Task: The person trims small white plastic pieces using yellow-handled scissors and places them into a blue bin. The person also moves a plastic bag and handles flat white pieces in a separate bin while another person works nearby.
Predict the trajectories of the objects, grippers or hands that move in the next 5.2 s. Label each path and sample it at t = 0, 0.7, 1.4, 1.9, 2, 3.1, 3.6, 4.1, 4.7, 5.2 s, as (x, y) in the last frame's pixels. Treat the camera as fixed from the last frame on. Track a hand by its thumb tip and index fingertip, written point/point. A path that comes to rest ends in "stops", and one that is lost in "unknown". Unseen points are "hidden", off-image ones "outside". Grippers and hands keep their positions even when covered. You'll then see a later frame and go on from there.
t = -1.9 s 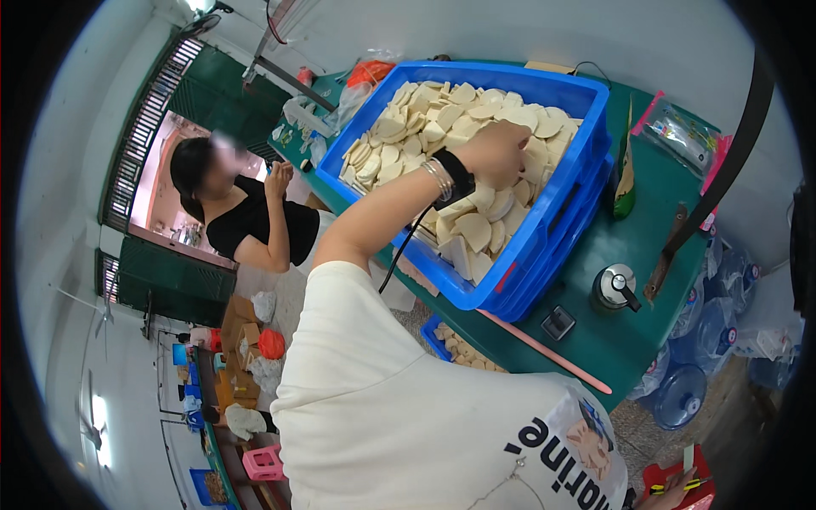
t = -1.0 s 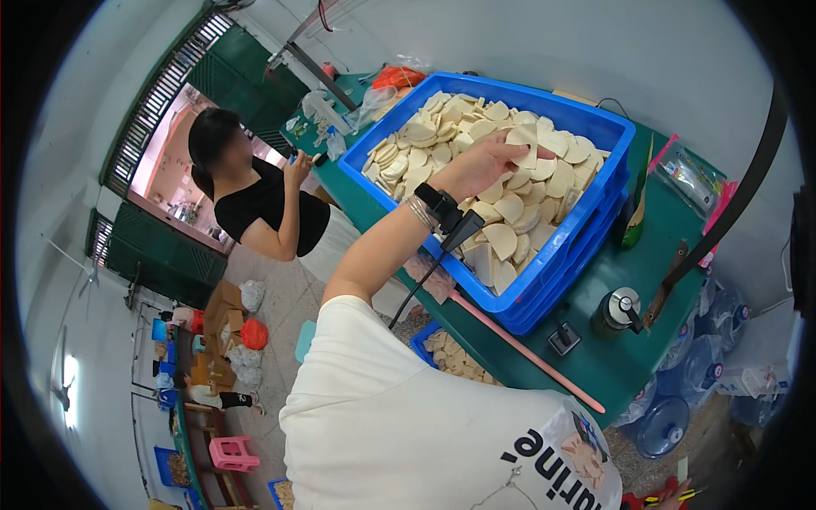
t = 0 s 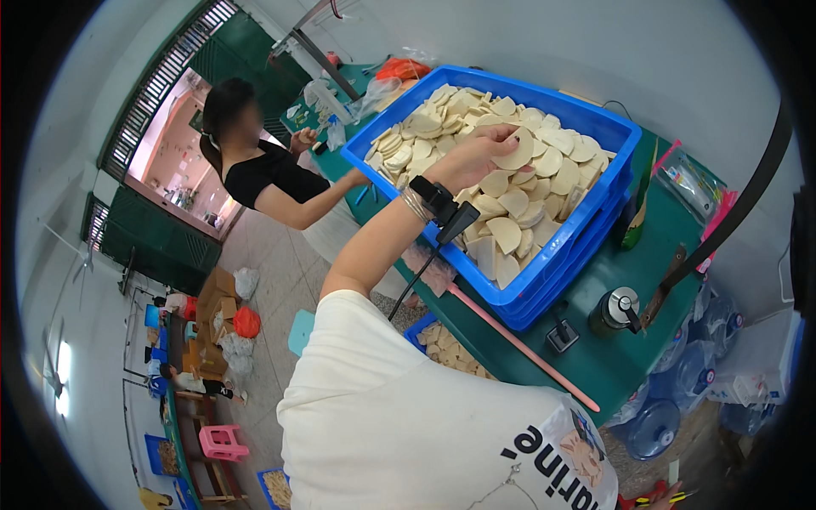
flat cream half-round piece: (514, 149) (512, 153) (494, 160) hidden hidden hidden hidden hidden hidden hidden
yellow utility knife: (668, 499) hidden hidden hidden hidden outside hidden hidden hidden hidden
small white rectangular plastic piece: (673, 472) (676, 469) hidden hidden hidden outside hidden hidden hidden hidden
left hand: (520, 139)/(528, 133) (528, 138)/(528, 155) (499, 135)/(511, 153) (415, 126)/(450, 127) (290, 268)/(304, 250) unknown
right hand: (680, 473)/(685, 468) (691, 443)/(694, 440) (704, 391)/(704, 390) (707, 388)/(705, 389) (709, 400)/(707, 400) outside unknown

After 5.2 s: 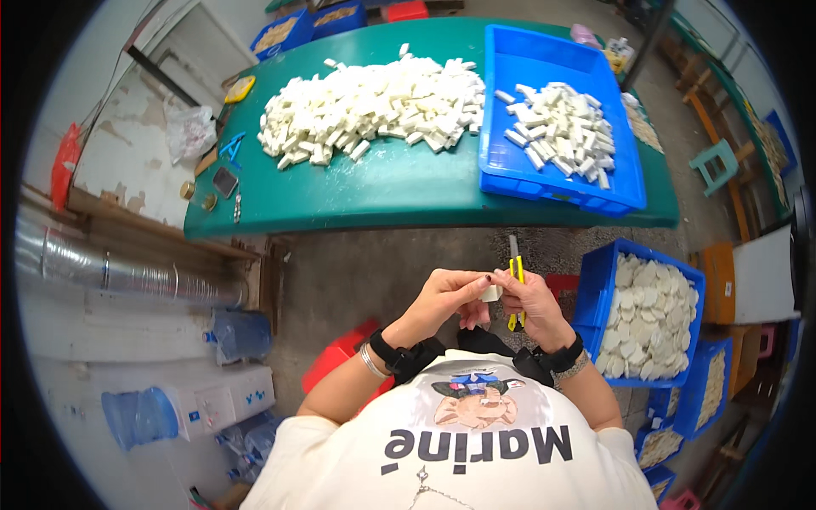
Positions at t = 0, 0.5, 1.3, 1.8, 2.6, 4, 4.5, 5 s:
yellow utility knife: (516, 282) (506, 159) (447, 109) (483, 107) (480, 116) (378, 121) (424, 107) (400, 123)
small white rectangular plastic piece: (490, 292) (466, 160) (418, 106) (449, 118) (449, 122) (363, 131) (405, 108) (377, 130)
left hand: (487, 281)/(502, 284) (444, 155)/(463, 154) (406, 115)/(415, 102) (438, 125)/(446, 113) (436, 123)/(447, 115) (350, 133)/(365, 130) (395, 96)/(414, 97) (368, 119)/(386, 118)
right hand: (500, 271)/(500, 284) (494, 145)/(490, 157) (439, 93)/(437, 101) (464, 107)/(465, 114) (468, 117)/(468, 122) (369, 133)/(372, 132) (412, 117)/(411, 112) (390, 128)/(386, 121)

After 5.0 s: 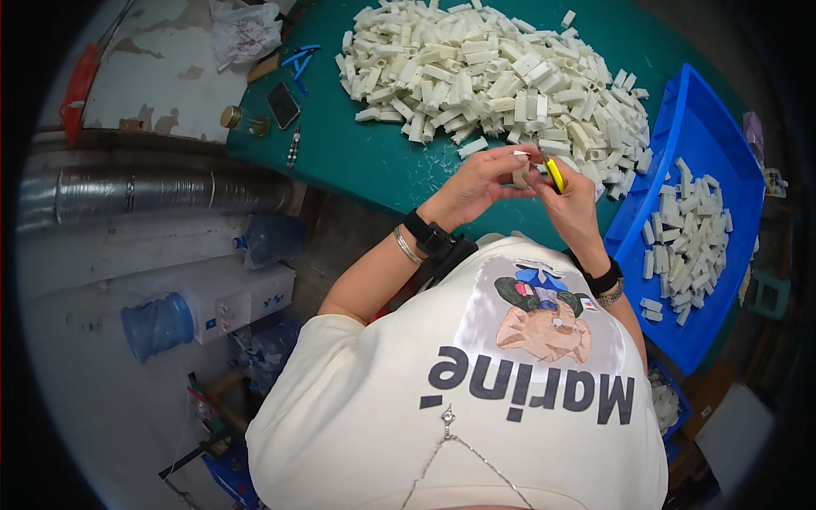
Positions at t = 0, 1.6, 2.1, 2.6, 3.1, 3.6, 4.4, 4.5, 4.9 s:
yellow utility knife: (555, 175) (540, 201) (541, 202) (538, 204) (540, 202) (557, 198) (542, 203) stops
small white rectangular plastic piece: (522, 167) (510, 177) (511, 179) (506, 183) (506, 187) (515, 198) (513, 177) stops
left hand: (518, 153)/(538, 152) (501, 190)/(512, 172) (502, 192)/(516, 180) (500, 197)/(514, 186) (502, 202)/(514, 193) (505, 204)/(520, 197) (494, 183)/(520, 170) stops
right hand: (538, 175)/(537, 157) (541, 207)/(543, 194) (542, 209)/(544, 195) (536, 212)/(543, 195) (538, 210)/(545, 192) (554, 200)/(561, 194) (546, 194)/(551, 210) stops

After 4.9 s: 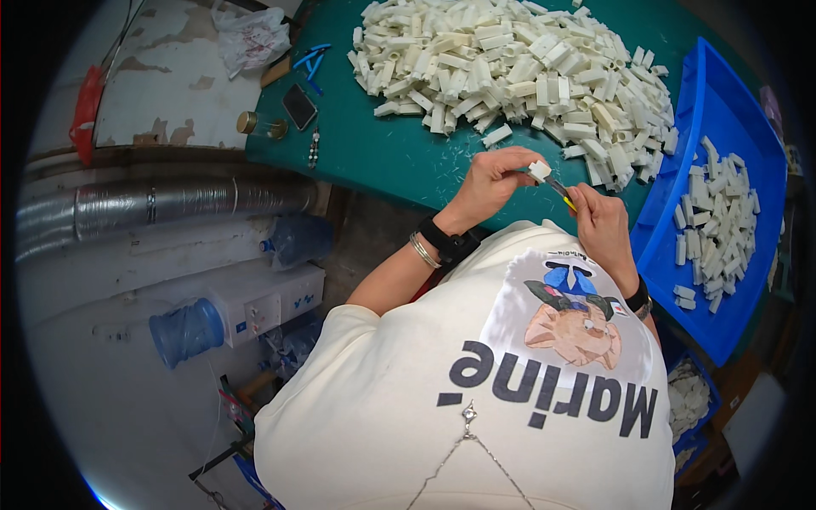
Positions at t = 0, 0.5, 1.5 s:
yellow utility knife: (567, 199) (570, 200) (567, 178)
right hand: (570, 188)/(578, 207) (572, 189)/(579, 209) (574, 189)/(566, 163)

